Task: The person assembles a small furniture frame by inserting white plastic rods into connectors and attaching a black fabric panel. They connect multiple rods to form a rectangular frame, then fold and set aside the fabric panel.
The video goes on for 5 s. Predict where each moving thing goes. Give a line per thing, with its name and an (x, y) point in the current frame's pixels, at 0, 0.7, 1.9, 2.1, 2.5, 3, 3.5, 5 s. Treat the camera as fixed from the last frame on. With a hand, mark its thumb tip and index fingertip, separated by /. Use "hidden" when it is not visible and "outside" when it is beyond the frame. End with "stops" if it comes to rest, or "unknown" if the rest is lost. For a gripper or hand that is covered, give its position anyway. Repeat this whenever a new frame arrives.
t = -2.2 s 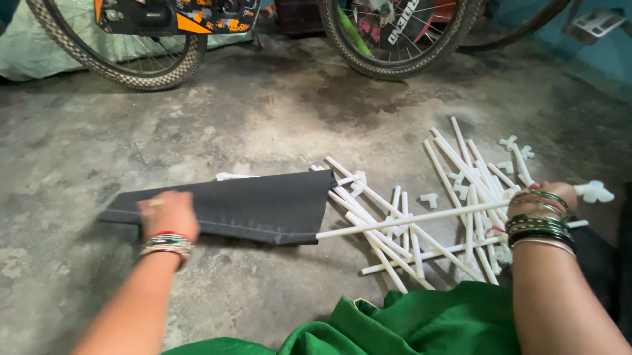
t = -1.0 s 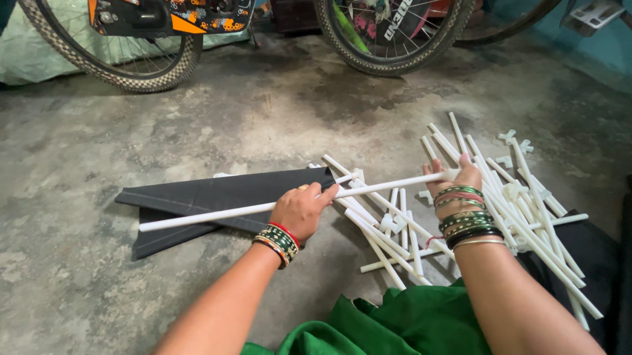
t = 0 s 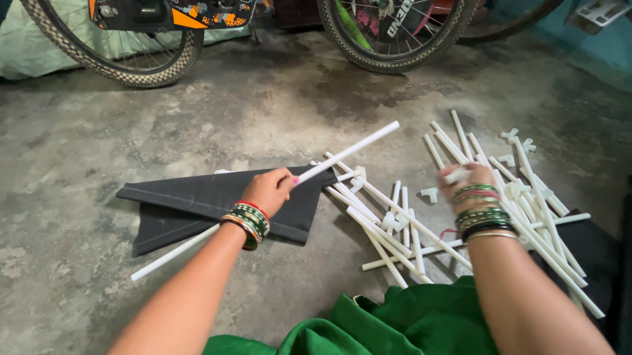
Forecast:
black fabric panel: (217, 202) (217, 202) (222, 208) (235, 190) (203, 180) (152, 186) (141, 185) (155, 186)
long white plastic rod: (272, 196) (282, 173) (408, 167) (417, 176) stops
long white plastic rod: (240, 184) (240, 184) (250, 194) (263, 186) (331, 175) (377, 194) (361, 171) (333, 190)
white plastic corner connector: (358, 176) (358, 176) (358, 176) (370, 180) (446, 172) (492, 198) (488, 183) (442, 200)
left hand: (295, 178)/(293, 183) (325, 186)/(327, 190) (270, 203)/(270, 202) (271, 195)/(275, 192) (228, 180)/(232, 175) (113, 185)/(115, 183) (173, 197)/(176, 173) (187, 237)/(170, 235)
right hand: (467, 161)/(463, 163) (380, 185)/(380, 175) (397, 185)/(404, 171) (373, 186)/(376, 160) (441, 174)/(432, 170) (487, 197)/(491, 196) (483, 184)/(480, 183) (434, 207)/(438, 205)

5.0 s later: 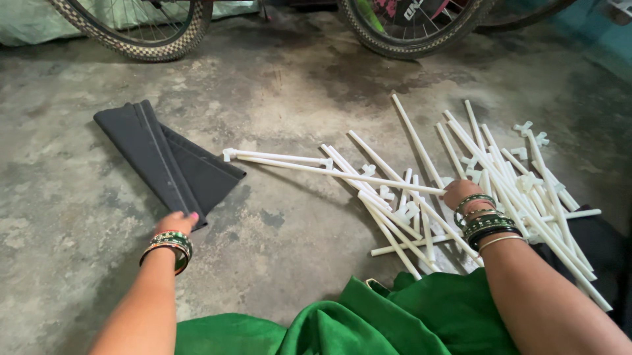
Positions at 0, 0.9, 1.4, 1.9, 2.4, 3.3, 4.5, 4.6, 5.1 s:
black fabric panel: (168, 163) (440, 140) outside outside outside hidden hidden hidden hidden
long white plastic rod: (341, 175) (354, 200) (354, 200) (354, 200) (354, 200) (322, 188) (263, 202) (236, 208) (246, 212)
white plastic corner connector: (450, 189) hidden hidden hidden (443, 195) (433, 205) (409, 193) (395, 193) (416, 177)
left hand: (197, 214)/(181, 212) (431, 141)/(436, 131) (495, 166)/(506, 149) (446, 168)/(450, 151) (371, 189)/(373, 173) (334, 206)/(336, 194) (288, 204)/(283, 171) (282, 202)/(279, 174) (294, 206)/(283, 210)
right hand: (441, 196)/(445, 194) (455, 117)/(425, 122) outside outside (452, 180)/(463, 168) (426, 193)/(429, 193) (394, 183)/(397, 193) (392, 186)/(395, 199) (403, 158)/(412, 164)

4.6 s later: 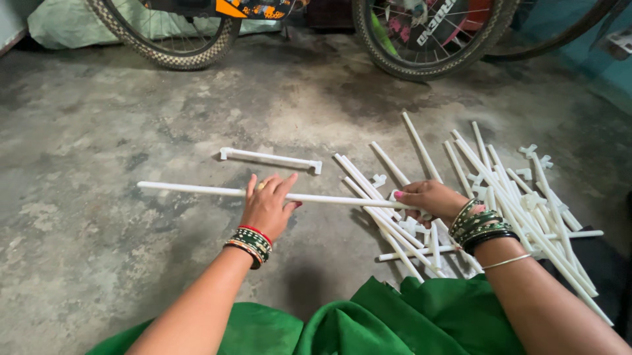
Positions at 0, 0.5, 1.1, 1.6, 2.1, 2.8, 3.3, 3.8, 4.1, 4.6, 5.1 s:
long white plastic rod: (272, 195) (279, 202) (281, 201) (273, 194) (262, 190) (266, 184) (271, 194) (283, 201) (266, 190) (265, 192) (271, 196)
white plastic corner connector: (400, 201) (419, 187) (422, 165) (420, 174) (407, 163) (414, 164) (414, 178) (423, 173) (420, 188) (413, 176) (413, 170)
left hand: (295, 203)/(295, 177) (306, 207)/(295, 211) (311, 201)/(305, 215) (308, 196)/(300, 195) (302, 194)/(292, 194) (302, 189)/(298, 183) (302, 199)/(299, 195) (305, 204)/(302, 201) (306, 197)/(303, 190) (304, 193)/(301, 187) (307, 197)/(304, 192)
right hand: (398, 195)/(399, 207) (408, 170)/(416, 176) (417, 154)/(412, 163) (420, 165)/(407, 172) (424, 163)/(410, 159) (420, 168)/(409, 159) (419, 176)/(412, 167) (417, 176)/(409, 166) (419, 168)/(403, 179) (420, 171)/(409, 174) (422, 171)/(412, 166)

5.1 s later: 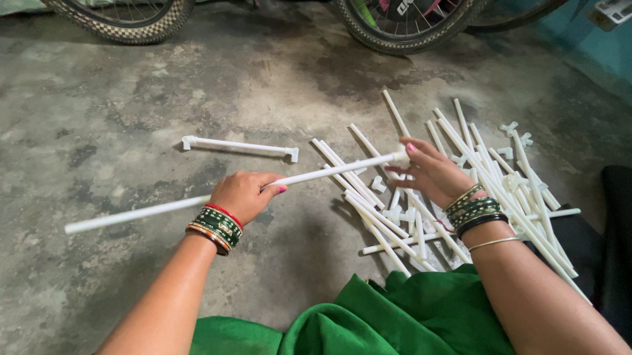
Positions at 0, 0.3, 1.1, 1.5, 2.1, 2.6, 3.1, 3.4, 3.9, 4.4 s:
long white plastic rod: (242, 191) (251, 193) (240, 192) (247, 194) (233, 191) (290, 146) (402, 152) stops
white plastic corner connector: (403, 155) (413, 162) (404, 145) (408, 156) (439, 176) stops
short white rod with connectors on both ends: (240, 147) (240, 147) (240, 147) (240, 147) (240, 147) (240, 147) (240, 147) (240, 147) (240, 147) (251, 164)
left hand: (285, 187)/(282, 181) (285, 193)/(283, 188) (282, 184)/(278, 180) (283, 189)/(279, 185) (285, 189)/(286, 179) (281, 172)/(288, 153) (276, 183)/(280, 167) (266, 183)/(265, 166) (265, 172)/(261, 155) (278, 175)/(275, 157)
right hand: (411, 154)/(399, 149) (406, 155)/(401, 153) (413, 159)/(405, 139) (414, 157)/(411, 147) (425, 181)/(433, 171) (375, 174)/(384, 171) (429, 190)/(441, 184) (365, 179)/(366, 157) (296, 174)/(289, 143) (302, 170)/(305, 160)

